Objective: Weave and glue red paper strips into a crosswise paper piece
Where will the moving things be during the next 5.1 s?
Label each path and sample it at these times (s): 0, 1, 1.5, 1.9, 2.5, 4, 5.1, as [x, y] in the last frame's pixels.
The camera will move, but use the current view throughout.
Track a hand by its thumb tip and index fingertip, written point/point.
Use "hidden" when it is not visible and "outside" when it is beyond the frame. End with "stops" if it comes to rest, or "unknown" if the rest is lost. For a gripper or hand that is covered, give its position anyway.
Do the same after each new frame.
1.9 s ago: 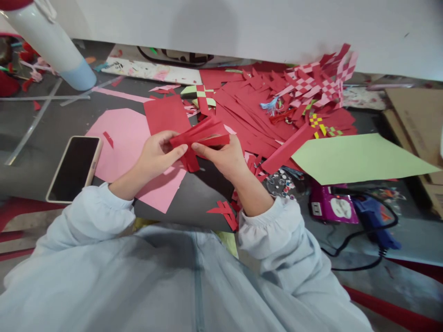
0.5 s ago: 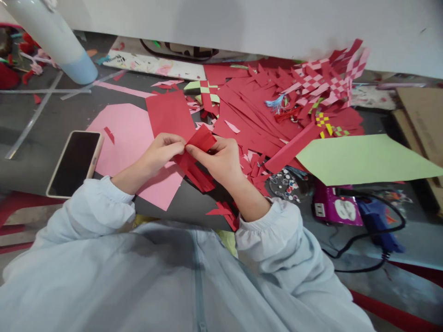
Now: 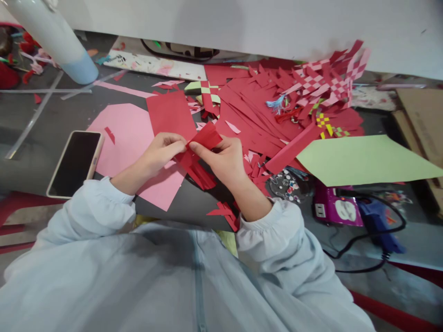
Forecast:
woven red paper strips: [195, 149] [183, 128] [188, 131] [196, 131] [197, 133] [201, 142] [201, 142]
left hand: [186, 149]/[183, 153] [182, 123]/[172, 142] [182, 128]/[180, 140] [193, 138]/[175, 156] [194, 139]/[181, 150] [195, 135]/[189, 146] [198, 140]/[187, 149]
right hand: [190, 143]/[198, 155] [207, 148]/[185, 147] [211, 145]/[196, 138] [198, 134]/[200, 142] [196, 139]/[194, 143] [203, 128]/[210, 137] [193, 141]/[198, 146]

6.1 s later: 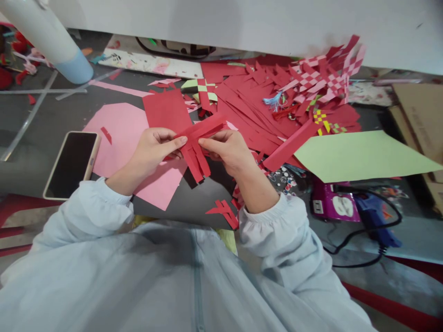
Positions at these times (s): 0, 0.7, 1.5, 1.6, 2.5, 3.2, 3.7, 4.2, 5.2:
left hand: [192, 140]/[183, 147] [190, 138]/[182, 146] [197, 150]/[189, 150] [196, 149]/[189, 150] [191, 149]/[184, 155] [192, 146]/[186, 149] [190, 148]/[186, 151] [189, 148]/[186, 151] [193, 146]/[187, 152]
right hand: [197, 141]/[202, 148] [192, 139]/[195, 144] [191, 138]/[199, 148] [195, 132]/[202, 149] [200, 128]/[207, 147] [196, 134]/[202, 145] [190, 142]/[195, 146] [187, 152]/[195, 145] [188, 151]/[193, 146]

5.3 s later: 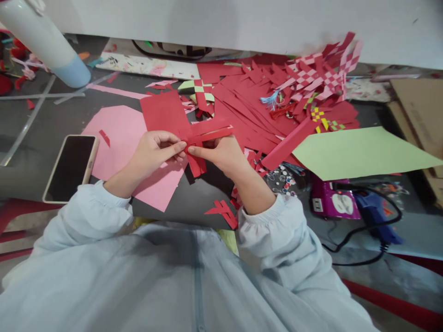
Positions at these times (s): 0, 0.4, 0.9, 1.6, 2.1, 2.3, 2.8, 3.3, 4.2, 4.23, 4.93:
left hand: [190, 145]/[183, 152] [188, 144]/[180, 151] [189, 148]/[179, 155] [189, 153]/[179, 160] [191, 153]/[179, 159] [191, 151]/[178, 157] [190, 149]/[177, 157] [186, 139]/[178, 151] [188, 146]/[179, 155] [188, 145]/[178, 154] [193, 148]/[180, 159]
right hand: [186, 149]/[191, 145] [198, 126]/[205, 144] [197, 125]/[201, 145] [197, 124]/[207, 149] [199, 125]/[211, 150] [191, 135]/[209, 152] [187, 147]/[200, 153] [187, 149]/[198, 155] [201, 138]/[193, 122] [202, 135]/[198, 113] [200, 125]/[201, 127]

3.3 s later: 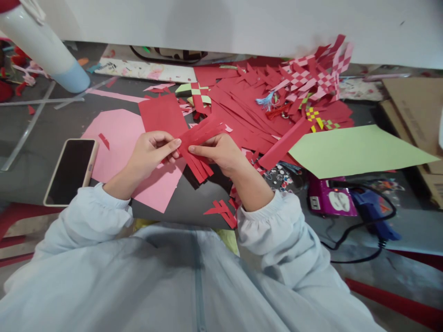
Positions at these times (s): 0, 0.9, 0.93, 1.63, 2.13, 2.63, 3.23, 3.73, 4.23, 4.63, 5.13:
woven red paper strips: [195, 145] [195, 149] [195, 147] [195, 146] [195, 149] [190, 150] [189, 154] stops
left hand: [184, 140]/[177, 153] [186, 148]/[177, 156] [185, 146]/[177, 156] [191, 149]/[179, 160] [196, 158]/[174, 165] [190, 153]/[179, 158] [188, 155]/[178, 160] [189, 154]/[181, 161] [189, 154]/[179, 162] [190, 156]/[185, 163] [190, 154]/[183, 162]
right hand: [185, 150]/[196, 156] [198, 139]/[190, 124] [199, 136]/[195, 115] [197, 127]/[199, 129] [189, 144]/[197, 125] [223, 109]/[222, 108] [195, 135]/[202, 148] [189, 142]/[199, 149] [190, 140]/[200, 146] [198, 131]/[203, 145] [208, 114]/[208, 138]

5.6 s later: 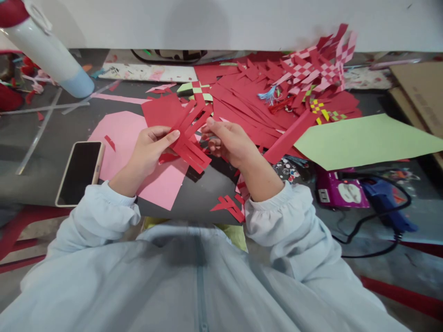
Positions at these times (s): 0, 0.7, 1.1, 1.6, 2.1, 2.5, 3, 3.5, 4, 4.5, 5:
woven red paper strips: [186, 139] [194, 147] [194, 146] [194, 147] [195, 147] [193, 148] [191, 147] [189, 145] [188, 154] stops
left hand: [182, 133]/[181, 139] [195, 146]/[181, 156] [195, 147]/[175, 158] [192, 146]/[176, 157] [193, 148]/[175, 158] [190, 147]/[179, 155] [190, 145]/[180, 152] [187, 145]/[176, 154] [172, 138]/[165, 148] [167, 145]/[177, 140] [165, 156]/[177, 158]
right hand: [202, 115]/[203, 134] [188, 142]/[199, 150] [187, 142]/[197, 151] [185, 148]/[196, 153] [185, 148]/[193, 152] [188, 150]/[194, 152] [189, 155]/[197, 159] [194, 158]/[208, 160] [200, 146]/[210, 156] [198, 159]/[220, 164] [199, 159]/[215, 166]

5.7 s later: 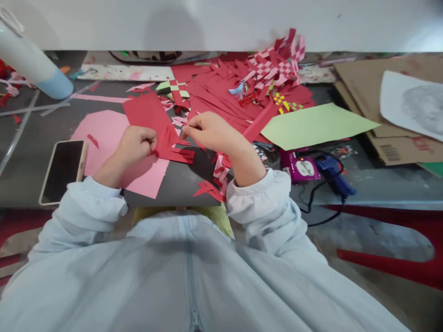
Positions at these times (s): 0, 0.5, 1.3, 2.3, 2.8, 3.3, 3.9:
blue hot glue gun: [334, 173] [334, 173] [321, 156] outside [335, 173] [273, 170] [263, 174]
left hand: [146, 151]/[150, 152] [176, 174]/[182, 177] [228, 202]/[235, 212] [223, 211]/[227, 219] [157, 164]/[161, 158] [166, 154]/[161, 145] [162, 156]/[159, 136]
right hand: [184, 130]/[187, 143] [303, 130]/[280, 136] [322, 164]/[332, 159] outside/[440, 202] [306, 193]/[317, 203] [256, 187]/[265, 196] [248, 189]/[256, 196]

